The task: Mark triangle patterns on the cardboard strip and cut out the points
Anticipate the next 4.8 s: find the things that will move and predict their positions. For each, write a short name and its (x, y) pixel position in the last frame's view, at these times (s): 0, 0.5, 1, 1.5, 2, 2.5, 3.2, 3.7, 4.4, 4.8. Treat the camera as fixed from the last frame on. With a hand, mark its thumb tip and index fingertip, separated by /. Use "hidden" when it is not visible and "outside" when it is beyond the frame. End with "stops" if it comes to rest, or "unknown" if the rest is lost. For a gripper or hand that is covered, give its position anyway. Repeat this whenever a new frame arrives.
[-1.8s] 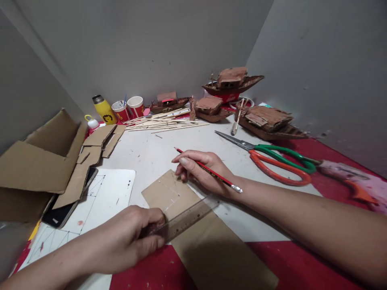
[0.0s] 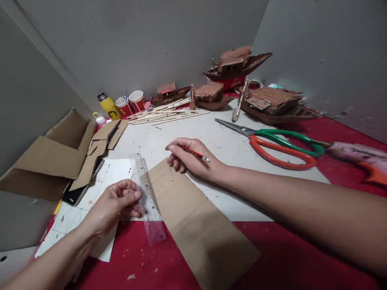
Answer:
clear plastic ruler: (148, 199) (150, 199) (155, 196) (157, 196) (158, 196) (154, 195) (145, 207) (174, 209) (145, 187) (148, 190)
red and black pencil: (192, 152) (190, 153) (190, 155) (190, 155) (189, 155) (189, 155) (194, 152) (196, 152) (185, 161) (183, 165)
left hand: (146, 193)/(136, 194) (147, 190)/(139, 189) (155, 188)/(146, 186) (156, 190)/(146, 187) (157, 189)/(147, 187) (153, 188)/(144, 186) (143, 195)/(137, 196) (173, 232)/(163, 234) (141, 181)/(139, 181) (146, 185)/(140, 183)
right hand: (167, 147)/(166, 153) (166, 148)/(166, 155) (165, 150)/(166, 158) (166, 151)/(166, 159) (166, 151)/(166, 159) (166, 150)/(166, 158) (169, 144)/(167, 151) (167, 143)/(167, 149) (166, 155)/(160, 153) (166, 160)/(159, 158)

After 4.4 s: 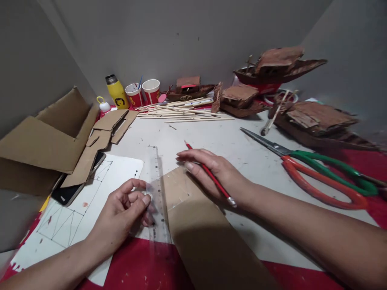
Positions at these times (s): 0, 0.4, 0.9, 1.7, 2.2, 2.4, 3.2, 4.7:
clear plastic ruler: (158, 201) (160, 204) (174, 208) (167, 207) stops
red and black pencil: (210, 175) (205, 179) (204, 177) (204, 177) (204, 175) (204, 175) (206, 182) (197, 202)
left hand: (155, 195)/(148, 190) (160, 199)/(149, 192) (162, 195)/(153, 194) (169, 234)/(168, 178) (173, 236)/(168, 177) (176, 238)/(167, 177) (178, 241)/(166, 179) (151, 198)/(155, 177)
right hand: (186, 164)/(177, 159) (184, 169)/(174, 164) (182, 168)/(174, 162) (183, 166)/(176, 160) (183, 166)/(175, 160) (183, 167)/(175, 161) (183, 171)/(173, 167) (175, 207)/(162, 182)

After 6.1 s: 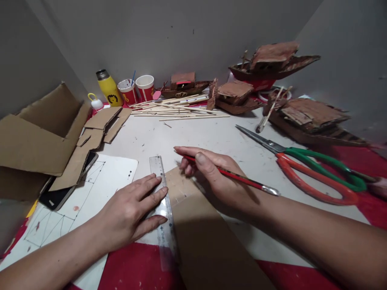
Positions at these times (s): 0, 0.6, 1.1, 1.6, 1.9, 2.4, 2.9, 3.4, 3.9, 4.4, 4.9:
red and black pencil: (229, 173) (222, 168) (211, 173) (208, 172) (210, 167) (211, 164) (212, 164) (206, 169) stops
right hand: (192, 155)/(173, 151) (180, 171)/(176, 168) (178, 174)/(175, 179) (176, 174)/(173, 179) (177, 173)/(177, 176) (177, 171)/(178, 172) (178, 172)/(179, 174) (176, 174)/(174, 180) (175, 174)/(172, 180) (175, 177)/(175, 185) (176, 179)/(175, 187)

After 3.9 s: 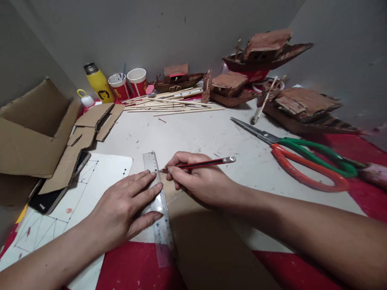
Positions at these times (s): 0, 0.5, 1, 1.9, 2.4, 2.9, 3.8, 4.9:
clear plastic ruler: (158, 206) (158, 207) (158, 207) (158, 206) (158, 206) (155, 208) (152, 217) (80, 255)
red and black pencil: (198, 164) (200, 165) (200, 166) (199, 173) (198, 175) (213, 151) (197, 176) outside
brown cardboard strip: (207, 237) (207, 237) (207, 237) (207, 237) (207, 237) (207, 237) (207, 237) (196, 239)
left hand: (158, 212)/(162, 186) (158, 214)/(163, 186) (158, 213)/(159, 182) (158, 213)/(161, 183) (159, 213)/(160, 183) (156, 213)/(158, 185) (135, 196)/(155, 186) (97, 173)/(107, 173)
right hand: (171, 170)/(168, 176) (170, 174)/(170, 182) (171, 176)/(170, 183) (176, 193)/(178, 198) (177, 197)/(178, 203) (179, 165)/(182, 168) (168, 170)/(157, 164) outside

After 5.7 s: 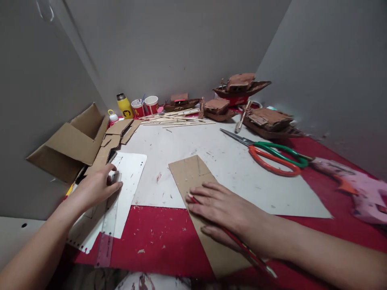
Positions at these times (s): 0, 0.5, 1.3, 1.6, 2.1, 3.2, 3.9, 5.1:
clear plastic ruler: (109, 217) (104, 224) (174, 183) (169, 178) stops
red and black pencil: (233, 237) (224, 208) (226, 209) (227, 207) (223, 203) stops
brown cardboard strip: (210, 213) (211, 212) (214, 217) (211, 207) (208, 199) stops
left hand: (120, 182)/(117, 174) (115, 188)/(115, 180) (152, 158)/(145, 150) (153, 155)/(149, 151) (177, 212)/(180, 185) (177, 220)/(186, 192) (177, 222)/(185, 191) (178, 219)/(187, 189)
right hand: (204, 226)/(187, 212) (203, 207)/(196, 178) (205, 208)/(197, 177) (204, 208)/(198, 177) (210, 207)/(199, 178) (209, 207)/(197, 178) (209, 206)/(196, 179) (211, 202)/(197, 179)

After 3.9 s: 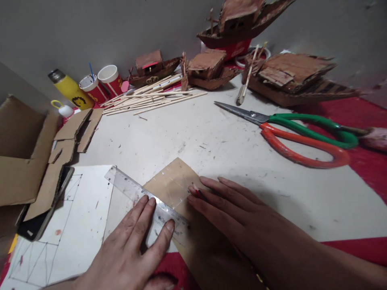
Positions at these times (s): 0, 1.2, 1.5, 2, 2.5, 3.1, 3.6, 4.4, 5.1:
red and black pencil: (230, 239) (227, 236) (226, 236) (228, 238) (228, 238) (236, 228) (181, 169) (190, 159) (179, 180)
left hand: (167, 273)/(172, 225) (168, 271)/(173, 223) (169, 274)/(174, 223) (166, 267)/(174, 222) (166, 268)/(174, 224) (165, 271)/(172, 225) (161, 269)/(173, 224) stops
right hand: (209, 236)/(186, 201) (211, 229)/(186, 201) (209, 229)/(185, 201) (207, 231)/(186, 200) (208, 233)/(186, 201) (210, 207)/(177, 187) (148, 188)/(150, 184) (151, 174)/(157, 174) (149, 189)/(147, 195)

